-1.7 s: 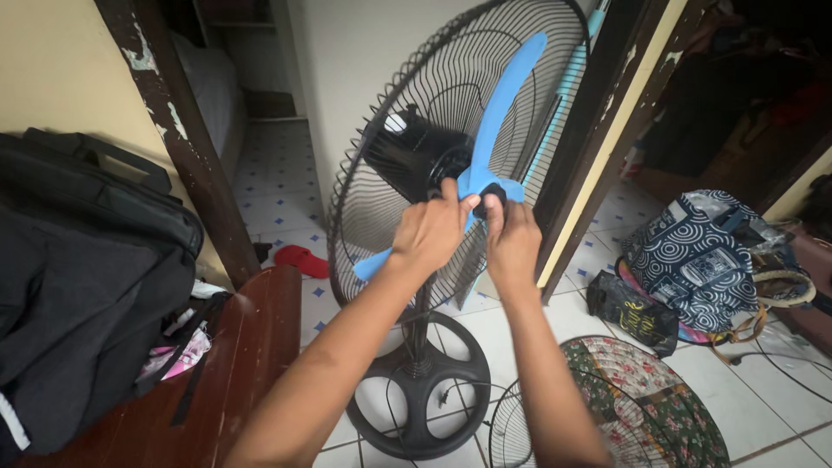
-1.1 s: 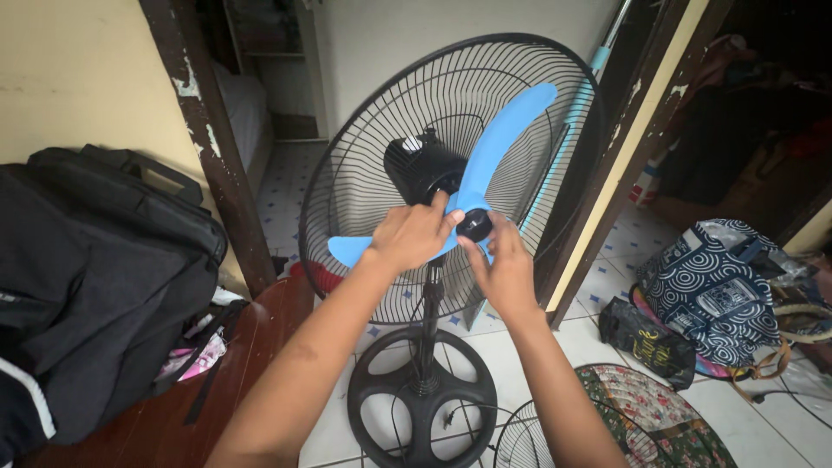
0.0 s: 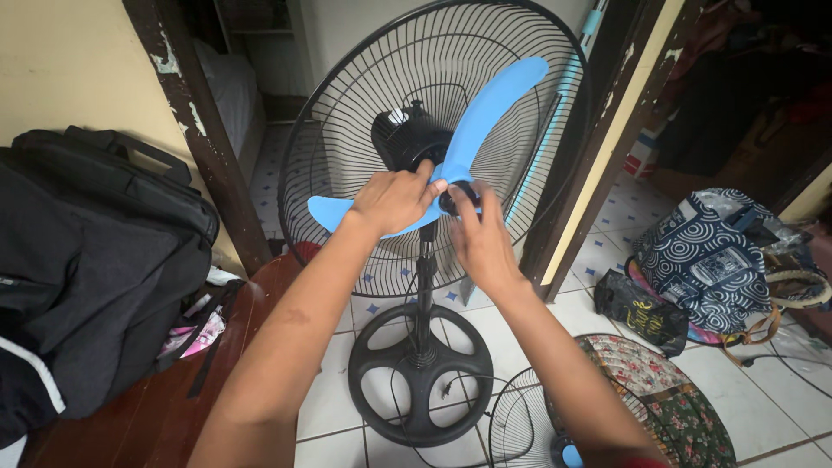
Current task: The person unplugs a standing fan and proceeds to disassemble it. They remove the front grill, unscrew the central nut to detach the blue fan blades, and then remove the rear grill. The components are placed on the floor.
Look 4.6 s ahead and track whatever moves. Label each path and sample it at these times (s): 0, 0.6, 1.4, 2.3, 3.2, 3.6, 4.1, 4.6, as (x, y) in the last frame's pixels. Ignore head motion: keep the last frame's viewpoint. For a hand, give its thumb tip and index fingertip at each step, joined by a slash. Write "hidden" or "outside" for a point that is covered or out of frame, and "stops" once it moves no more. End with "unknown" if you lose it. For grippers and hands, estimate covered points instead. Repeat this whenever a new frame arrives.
left hand: (443, 182)/(421, 179) (442, 182)/(421, 176) (440, 183)/(420, 178) (440, 182)/(421, 179) (413, 210)/(407, 201) (430, 234)/(421, 174) (411, 207)/(424, 163) (410, 220)/(426, 163)
right hand: (444, 222)/(460, 191) (447, 222)/(470, 187) (450, 208)/(473, 198) (457, 199)/(476, 206) (444, 209)/(462, 179) (444, 208)/(471, 178) (454, 201)/(481, 181) (452, 208)/(481, 180)

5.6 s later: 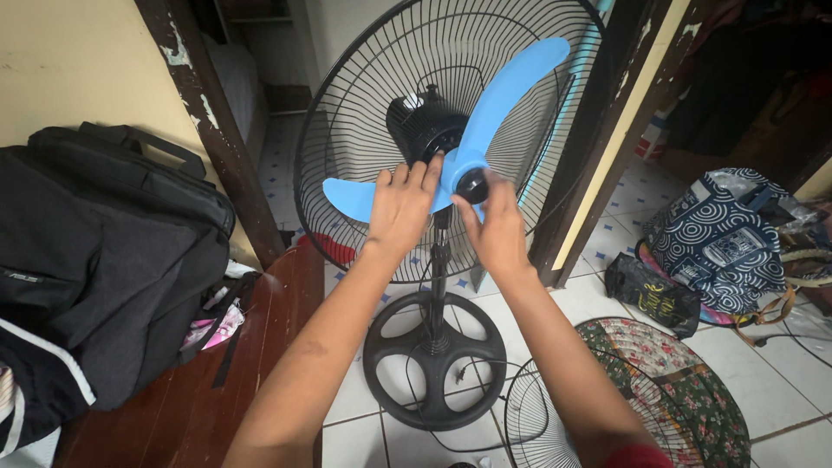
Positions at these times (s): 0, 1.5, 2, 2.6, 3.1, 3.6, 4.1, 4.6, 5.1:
black blade cap nut: (473, 186) (468, 188) (472, 189) (507, 233) (583, 436) (571, 447) outside stops
blue three-blade fan propeller: (467, 177) (466, 177) (465, 177) (453, 179) (442, 193) (442, 193) (442, 193) (458, 179) (468, 186)
left hand: (418, 198)/(437, 151) (420, 191)/(434, 149) (418, 194)/(433, 151) (424, 181)/(427, 165) (529, 294)/(544, 273) (514, 439)/(523, 423) (480, 326)/(481, 315) (386, 214)/(380, 202) (386, 219)/(387, 213)
right hand: (458, 198)/(483, 166) (457, 198)/(478, 165) (460, 204)/(484, 169) (489, 229)/(504, 210) (585, 421)/(581, 417) (562, 444)/(565, 430) (553, 324)/(560, 307) (456, 208)/(499, 159) (463, 208)/(490, 169)

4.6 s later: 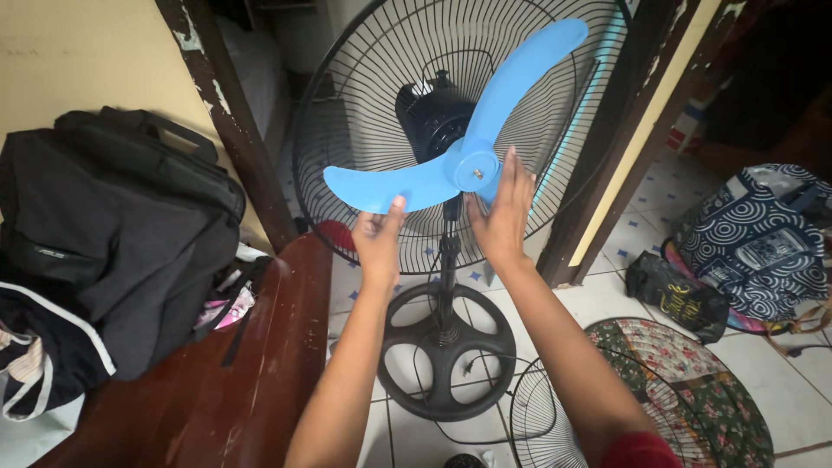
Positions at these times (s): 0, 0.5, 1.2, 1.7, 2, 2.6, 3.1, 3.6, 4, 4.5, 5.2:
blue three-blade fan propeller: (474, 169) (484, 177) (630, 378) (648, 453) (629, 447) (637, 460) (620, 447) (598, 431) (577, 415) stops
black wire rear fan grill: (454, 137) (454, 137) (454, 137) (454, 137) (454, 137) (454, 137) (454, 137) (464, 141) (466, 142) (464, 139) (472, 139)
left hand: (399, 202)/(394, 190) (398, 207)/(400, 201) (604, 435)/(603, 395) (516, 453)/(518, 442) (504, 450)/(506, 440) (500, 390)/(500, 379) (391, 213)/(391, 192) (321, 144)/(307, 127) (322, 143)/(310, 128) (323, 137)/(312, 123) (456, 174)/(446, 156)
right hand: (470, 198)/(515, 149) (477, 199)/(505, 159) (594, 392)/(606, 372) (618, 448)/(613, 438) (600, 437)/(600, 430) (615, 447)/(630, 448) (501, 215)/(510, 197) (449, 144)/(487, 149) (444, 150)/(472, 172) (444, 150)/(467, 164) (449, 140)/(474, 176)

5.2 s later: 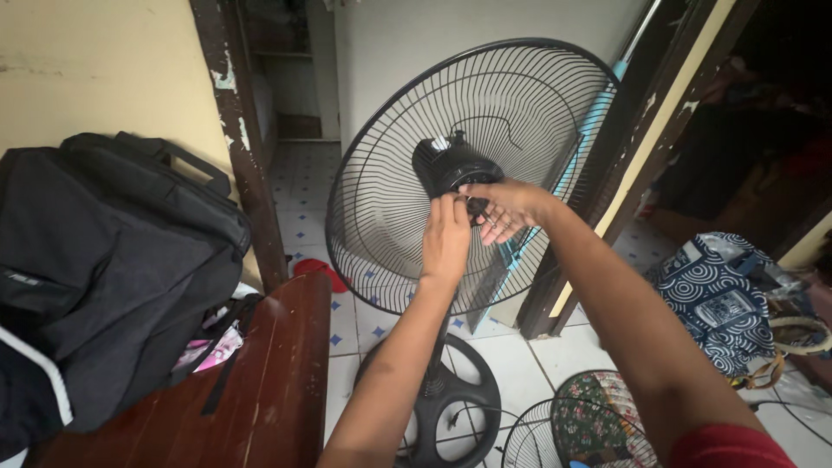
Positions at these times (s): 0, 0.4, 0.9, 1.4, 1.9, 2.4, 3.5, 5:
black wire rear fan grill: (474, 186) (474, 190) (472, 189) (464, 191) (447, 197) (445, 196) (452, 192) (456, 193)
black grill locking ring: (474, 194) (472, 197) (468, 194) (463, 198) stops
left hand: (468, 217)/(460, 200) (470, 215)/(458, 204) (464, 209)/(451, 201) (456, 235)/(457, 219) (445, 198)/(450, 212) (438, 235)/(443, 232) (435, 216)/(440, 223) (336, 220)/(336, 208)
right hand: (463, 186)/(482, 220) (459, 191)/(475, 209) (448, 191)/(477, 212) (447, 209)/(468, 184) (474, 183)/(474, 206) (447, 217)/(453, 194) (443, 222)/(453, 213) (467, 217)/(463, 194)

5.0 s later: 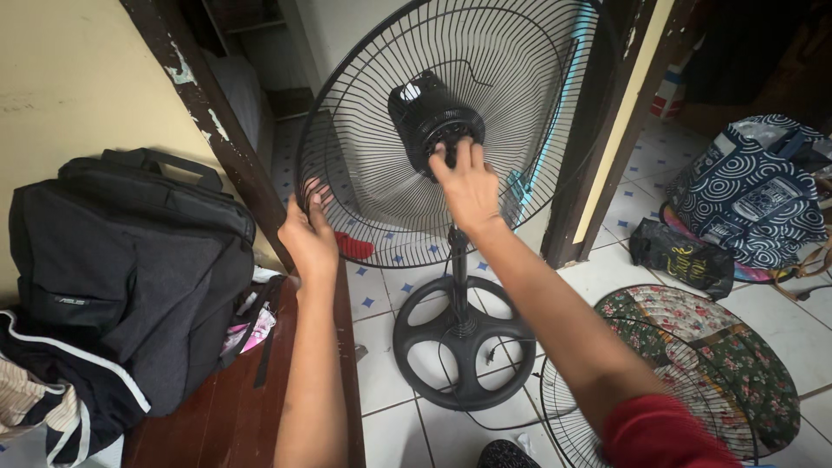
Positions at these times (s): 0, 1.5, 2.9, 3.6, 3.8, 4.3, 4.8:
right hand: (449, 168)/(439, 145) (464, 136)/(452, 156) (444, 152)/(477, 132) (432, 159)/(450, 132) (437, 163)/(454, 131) (450, 134)/(460, 153) (447, 167)/(460, 128)

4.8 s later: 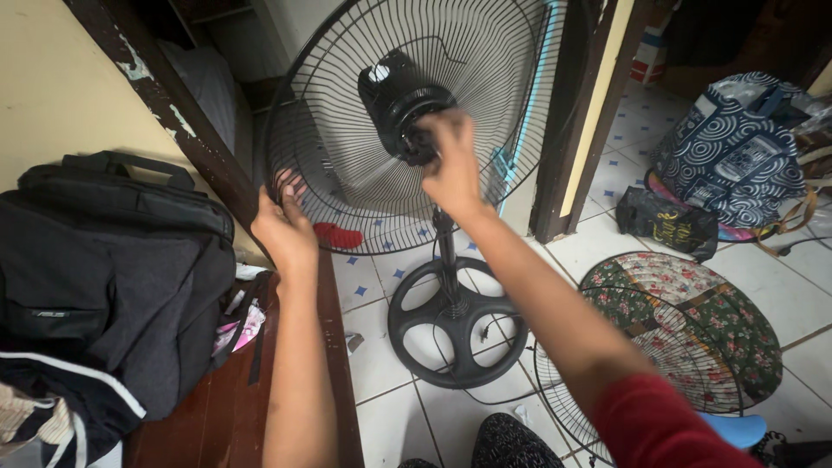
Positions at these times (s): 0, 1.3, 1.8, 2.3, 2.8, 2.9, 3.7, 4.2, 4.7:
black wire rear fan grill: (424, 125) (420, 138) (426, 137) (433, 135) (440, 134) (436, 131) (488, 156) (635, 282) (616, 359)
black grill locking ring: (422, 139) (623, 315) (611, 402) (582, 389) (574, 393) stops
left hand: (287, 189)/(281, 180) (274, 211)/(283, 212) unknown
right hand: (427, 151)/(438, 109) (594, 314)/(617, 303) (597, 391)/(605, 389) (566, 387)/(579, 375) (554, 335)/(573, 330) (556, 286)/(554, 284) (612, 220)/(611, 198) (744, 392)/(742, 375) (720, 437)/(718, 429)

